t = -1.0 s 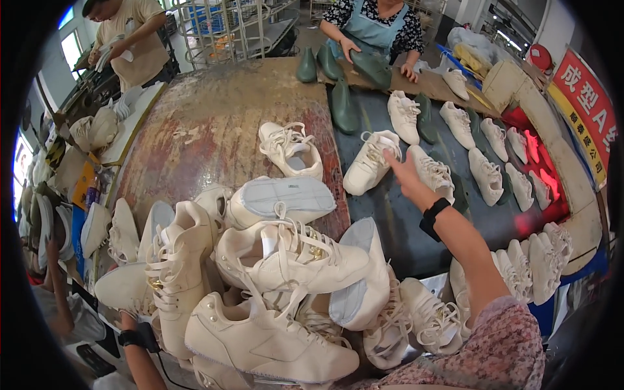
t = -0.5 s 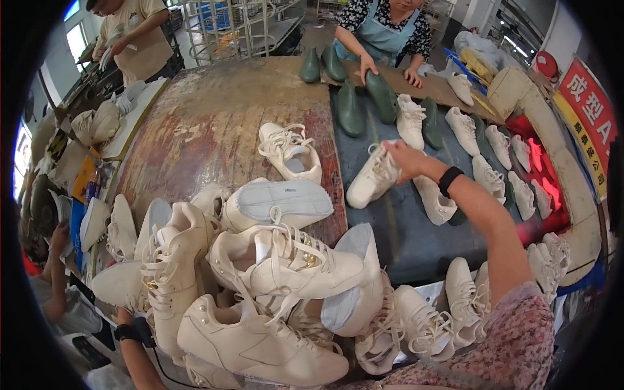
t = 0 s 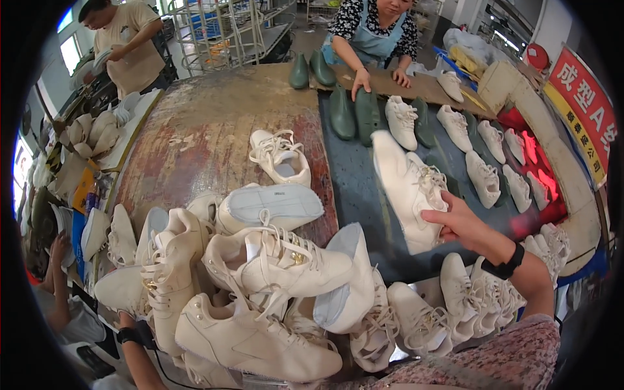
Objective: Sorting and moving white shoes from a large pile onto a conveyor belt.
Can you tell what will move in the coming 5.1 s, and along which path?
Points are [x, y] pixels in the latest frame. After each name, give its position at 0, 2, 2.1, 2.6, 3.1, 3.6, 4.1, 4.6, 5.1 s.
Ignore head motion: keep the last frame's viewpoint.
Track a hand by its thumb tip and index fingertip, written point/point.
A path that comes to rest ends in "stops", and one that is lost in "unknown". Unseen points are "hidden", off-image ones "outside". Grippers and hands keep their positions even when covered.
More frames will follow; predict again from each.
white lace-up sneaker: [409, 192] [352, 183] stops
white sneaker with gold lace charm: hidden [199, 156] [204, 150] [342, 271] [341, 317] stops
white lace-up sneaker: [280, 157] [280, 157] [280, 157] [280, 157] [280, 157] [303, 135] [347, 232] [359, 238] [359, 238]
white sneaker with gold charm and studs: [280, 261] [280, 261] [280, 261] [280, 261] [280, 261] [280, 261] [280, 261] [280, 261] [243, 242]
left hand: [163, 244]/[164, 232] [143, 270]/[135, 263] [142, 276]/[133, 269] unknown
right hand: [424, 211]/[424, 197] [197, 161]/[202, 151] [198, 145]/[203, 144] [426, 277]/[395, 248] [369, 239]/[360, 230] [321, 139]/[321, 141] [382, 293]/[376, 275] [350, 280]/[345, 259] [279, 247]/[260, 225]

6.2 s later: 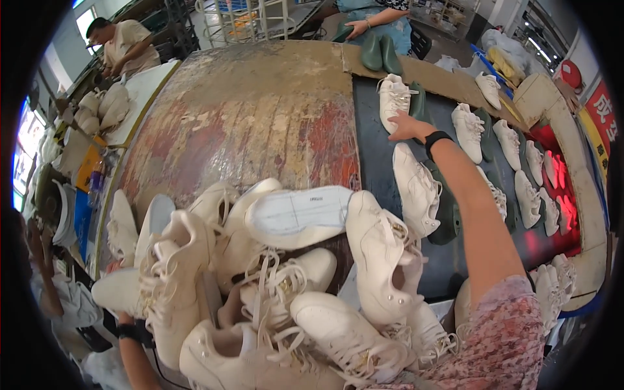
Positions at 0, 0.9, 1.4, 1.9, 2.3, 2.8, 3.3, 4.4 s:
white sneaker with gold lace charm: [346, 336] [346, 336] [346, 336] [348, 334] [375, 348] [364, 356] [371, 339] [361, 323]
white lace-up sneaker: [383, 258] [383, 258] [404, 260] [429, 329] [420, 320] [412, 316] [415, 307] [422, 306]
white sneaker with gold charm and studs: [394, 102] [441, 151] stops
white sneaker with pale blue underside: [297, 215] [297, 215] [297, 215] [297, 215] [297, 215] [297, 215] [297, 215] [293, 192]
left hand: [114, 279]/[111, 271] outside outside [394, 354]/[394, 345] [399, 375]/[408, 366] outside/[372, 381] [404, 372]/[406, 367] [403, 357]/[417, 334]
right hand: [392, 139]/[388, 121] [462, 342]/[447, 324] [406, 305]/[404, 283] [435, 368]/[438, 349] [417, 361]/[420, 339] [412, 361]/[416, 341] [410, 362]/[418, 346] [331, 214]/[323, 172]

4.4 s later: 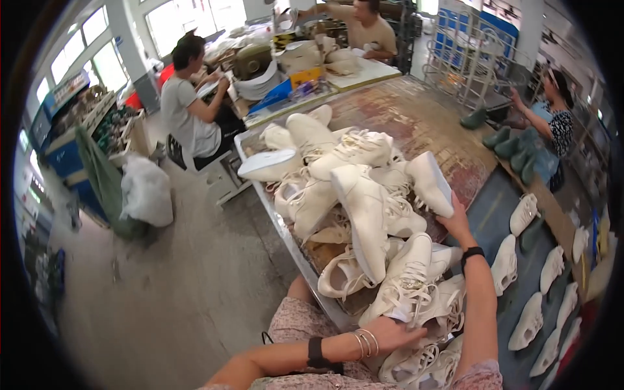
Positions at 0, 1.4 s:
white sneaker with gold lace charm: [402, 283] [379, 308]
white sneaker with pale blue underside: [431, 183] [381, 247]
left hand: [397, 336]/[423, 326] [284, 210]/[283, 190]
right hand: [437, 219]/[451, 191] [424, 269]/[399, 293]

